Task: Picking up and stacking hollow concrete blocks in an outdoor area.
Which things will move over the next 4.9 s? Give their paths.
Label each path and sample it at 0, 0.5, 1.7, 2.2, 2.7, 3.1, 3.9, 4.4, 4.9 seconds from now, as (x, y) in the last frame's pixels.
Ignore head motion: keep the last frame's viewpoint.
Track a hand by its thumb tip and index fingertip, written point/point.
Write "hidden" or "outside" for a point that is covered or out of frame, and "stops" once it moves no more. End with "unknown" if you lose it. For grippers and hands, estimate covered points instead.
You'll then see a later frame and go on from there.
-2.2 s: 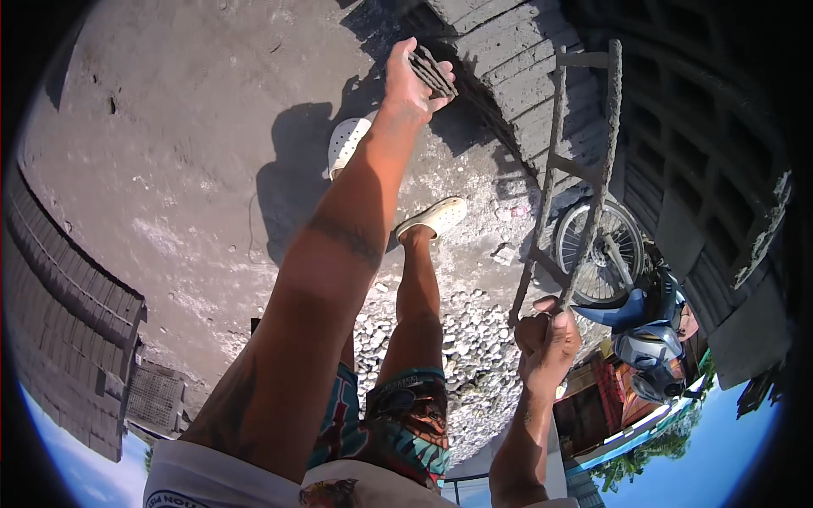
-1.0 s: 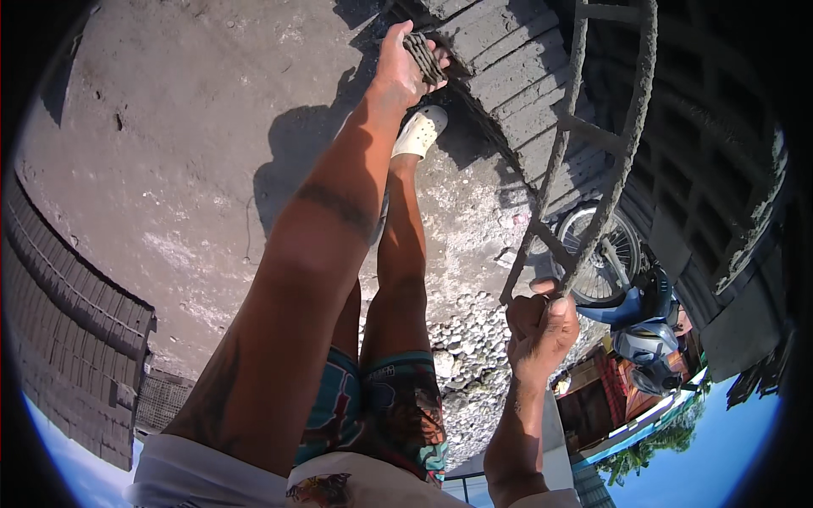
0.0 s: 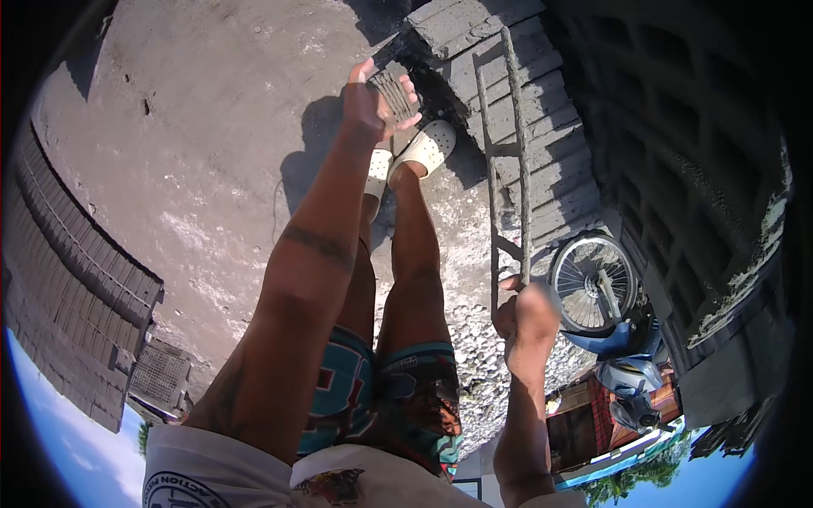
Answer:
ladder-shaped metal frame: (506, 150) (473, 131) (509, 69) (442, 50) (472, 14) (447, 163) (470, 484) (304, 365) (400, 481)
bundle of cement-coated metal frames: (395, 93) (401, 54) (372, 52) (379, 7) outside (337, 19) (154, 347) (135, 352) (104, 323)
left hand: (371, 63)/(407, 74) (378, 18)/(408, 33) (340, 20)/(384, 30) outside outside (296, 8)/(337, 19) (80, 259)/(133, 278) (119, 327)/(133, 327) (112, 315)/(98, 289)
right hand: (532, 292)/(506, 289) (523, 242)/(499, 248) (555, 233)/(519, 236) (477, 173)/(448, 185) (489, 173)/(445, 187) (427, 306)/(401, 301) (464, 483)/(470, 478) (302, 387)/(297, 376) (350, 447)/(363, 438)

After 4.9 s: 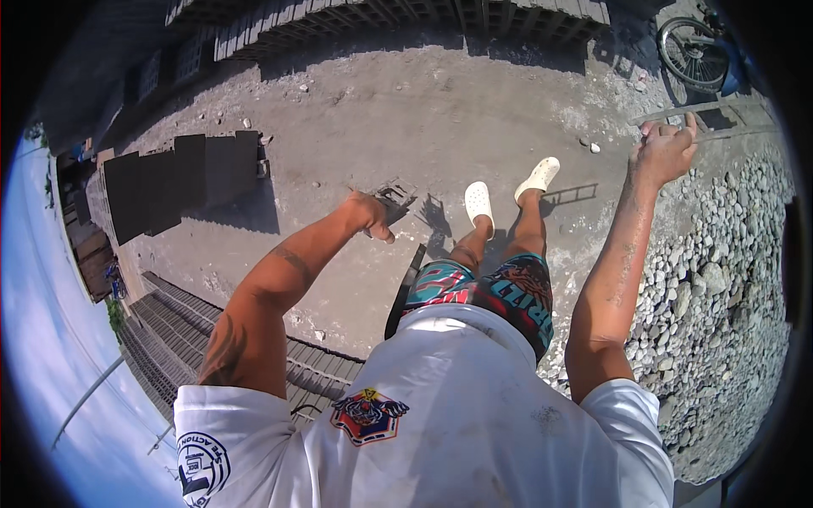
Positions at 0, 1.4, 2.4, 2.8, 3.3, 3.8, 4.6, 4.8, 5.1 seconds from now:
ladder-shaped metal frame: (718, 122) hidden hidden hidden hidden (681, 130) outside outside outside
bundle of cement-coated metal frames: (391, 203) (669, 11) hidden hidden hidden hidden hidden hidden hidden
right hand: (668, 135)/(668, 126) (636, 251)/(635, 253) (748, 176)/(748, 175) (748, 175)/(747, 174) (720, 189)/(720, 191) (691, 148)/(693, 152) outside outside outside

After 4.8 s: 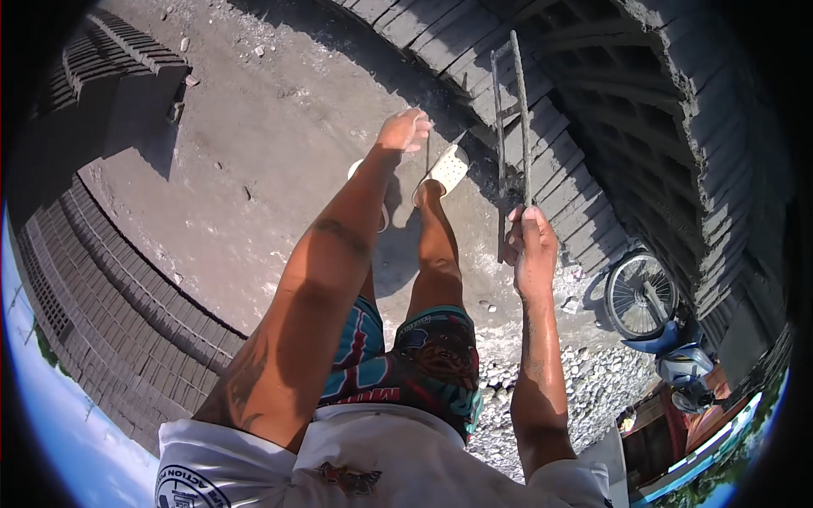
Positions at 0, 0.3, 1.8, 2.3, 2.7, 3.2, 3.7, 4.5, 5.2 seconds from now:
ladder-shaped metal frame: (512, 121) (463, 113) (504, 84) (467, 111) (494, 83) (452, 102) (474, 88) (412, 96) (385, 71)
bundle of cement-coated metal frames: hidden hidden hidden hidden (422, 104) (410, 72) (409, 69) (372, 50) (372, 54)
left hand: (412, 109)/(419, 118) (414, 85)/(432, 98) (408, 79)/(446, 85) (407, 85)/(448, 89) (400, 80)/(429, 91) (392, 46)/(419, 59) (392, 47)/(419, 59) (354, 24)/(369, 36) (347, 33)/(373, 43)
right hand: (525, 208)/(509, 220) (496, 184)/(483, 202) (521, 178)/(502, 194) (504, 183)/(490, 201) (529, 176)/(507, 195) (485, 175)/(472, 194) (495, 180)/(482, 201) (443, 160)/(435, 182) (417, 122)/(410, 144)

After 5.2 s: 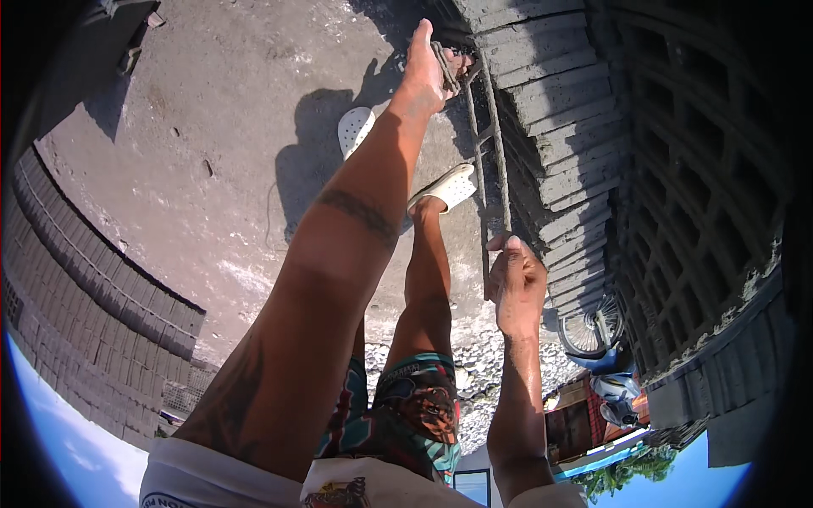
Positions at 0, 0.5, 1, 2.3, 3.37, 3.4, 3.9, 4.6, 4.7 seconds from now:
ladder-shaped metal frame: (486, 140) (515, 125) (571, 92) (555, 89) (472, 23) (474, 26) outside outside outside
bundle of cement-coated metal frames: (446, 67) (447, 67) (442, 59) (430, 21) outside outside outside outside outside
left hand: (422, 24)/(453, 52) (418, 23)/(450, 52) (416, 15)/(449, 40) outside/(435, 10) outside outside outside outside outside
right hand: (517, 251)/(494, 264) (533, 252)/(508, 265) (551, 268)/(517, 273) (570, 252)/(537, 271) (539, 148)/(516, 186) (535, 153)/(513, 192) (588, 94)/(538, 134) (531, 53)/(484, 105) (476, 70)/(453, 114)

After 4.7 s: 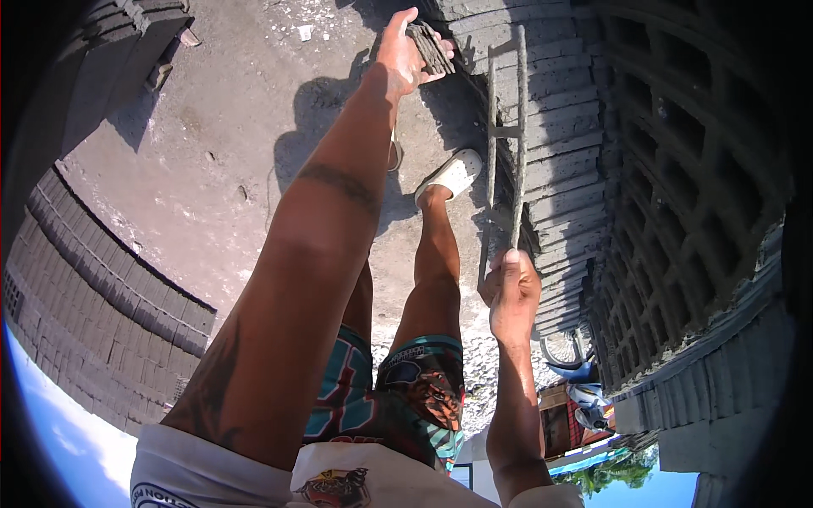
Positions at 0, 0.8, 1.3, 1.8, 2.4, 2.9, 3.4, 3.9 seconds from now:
ladder-shaped metal frame: (506, 133) (570, 150) (544, 120) (482, 72) (486, 74) (508, 82) (463, 253) (457, 367)
bundle of cement-coated metal frames: (429, 48) (419, 54) (410, 52) (405, 19) (407, 14) (401, 16) (332, 82) (257, 285)
left hand: (410, 12)/(436, 35) (411, 20)/(431, 43) (391, 12)/(425, 34) outside/(411, 2) outside outside (272, 82)/(307, 84) (226, 267)/(258, 262)
right hand: (517, 260)/(499, 276) (541, 293)/(513, 304) (547, 262)/(518, 278) (513, 203)/(492, 225) (505, 229)/(481, 253) (512, 245)/(486, 267) (467, 316)/(459, 328) (464, 386)/(456, 387)

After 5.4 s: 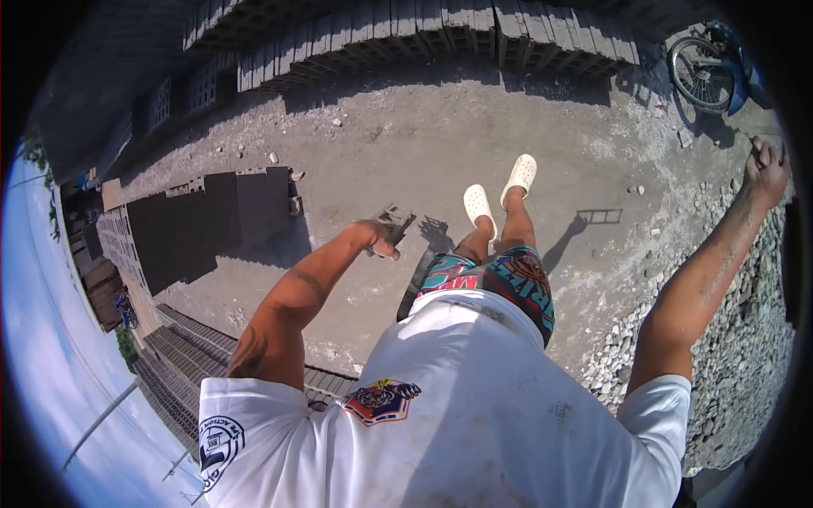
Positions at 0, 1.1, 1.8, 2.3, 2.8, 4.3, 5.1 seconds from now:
ladder-shaped metal frame: (766, 150) hidden (691, 214) (697, 214) (702, 214) (404, 18) (270, 34)
bundle of cement-coated metal frames: (391, 229) (538, 92) hidden hidden hidden hidden hidden
left hand: (392, 261)/(378, 255) (492, 47)/(522, 72) unknown
right hand: (757, 138)/(759, 130) (644, 274)/(640, 276) (692, 233)/(689, 229) (654, 240)/(649, 239) (682, 195)/(678, 193) (449, 24)/(452, 30) (295, 23)/(301, 31)

